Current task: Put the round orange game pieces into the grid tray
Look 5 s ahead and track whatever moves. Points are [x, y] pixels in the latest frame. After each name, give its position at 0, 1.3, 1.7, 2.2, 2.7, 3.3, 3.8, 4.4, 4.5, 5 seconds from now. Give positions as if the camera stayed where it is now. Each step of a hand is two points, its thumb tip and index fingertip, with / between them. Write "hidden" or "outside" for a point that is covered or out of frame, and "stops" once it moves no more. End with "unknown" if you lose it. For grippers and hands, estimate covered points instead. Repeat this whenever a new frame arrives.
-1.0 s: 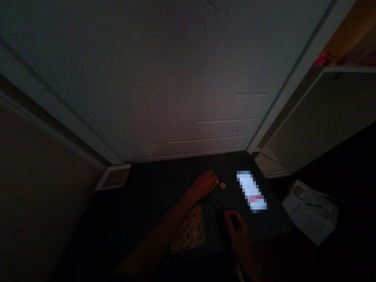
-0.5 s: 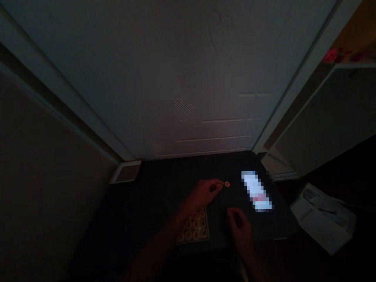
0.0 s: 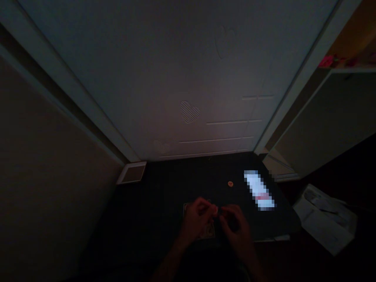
round orange game piece: [215, 211] [222, 207] [223, 209] [222, 209] [215, 216] [208, 220] hidden hidden hidden hidden
round orange game piece: [230, 184] [230, 184] [230, 184] [230, 184] [230, 184] [230, 184] [230, 184] [220, 197] [218, 200] [206, 215]
left hand: [216, 206]/[212, 209] [181, 221]/[184, 218] [182, 221]/[184, 218] [182, 221]/[185, 219] [181, 220]/[184, 218] [182, 220]/[184, 218] [182, 220]/[184, 219] [179, 218]/[182, 217] [177, 216]/[181, 215] [205, 219]/[209, 214]
right hand: [221, 217]/[221, 210] [221, 209]/[220, 201] [223, 208]/[221, 203] [220, 209]/[219, 206] [216, 216]/[213, 212] [208, 220]/[209, 218] [216, 215]/[215, 214] [229, 185]/[227, 181] [229, 189]/[228, 184] [207, 226]/[202, 213]

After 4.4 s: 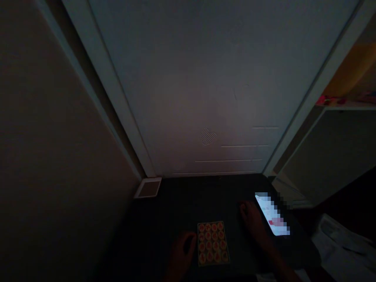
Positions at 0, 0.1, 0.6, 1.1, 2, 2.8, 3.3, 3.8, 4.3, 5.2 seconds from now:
round orange game piece: [234, 219] [232, 221] [222, 237] [220, 241] [220, 240] [236, 232] [239, 233] [234, 241] [232, 242] [224, 243]
left hand: [195, 237]/[196, 237] [193, 235]/[195, 235] [224, 238]/[225, 234] [220, 239]/[224, 240] [219, 240]/[223, 240] [200, 238]/[201, 230] [208, 274]/[203, 226] [209, 266]/[205, 225] [209, 261]/[205, 223] [209, 260]/[206, 225]
right hand: [242, 207]/[240, 202] [242, 210]/[241, 205] [225, 247]/[219, 233] [223, 249]/[218, 238] [224, 249]/[219, 235] [236, 233]/[237, 231] [240, 232]/[242, 232] [235, 238]/[233, 236] [232, 241]/[230, 238] [226, 247]/[225, 246]

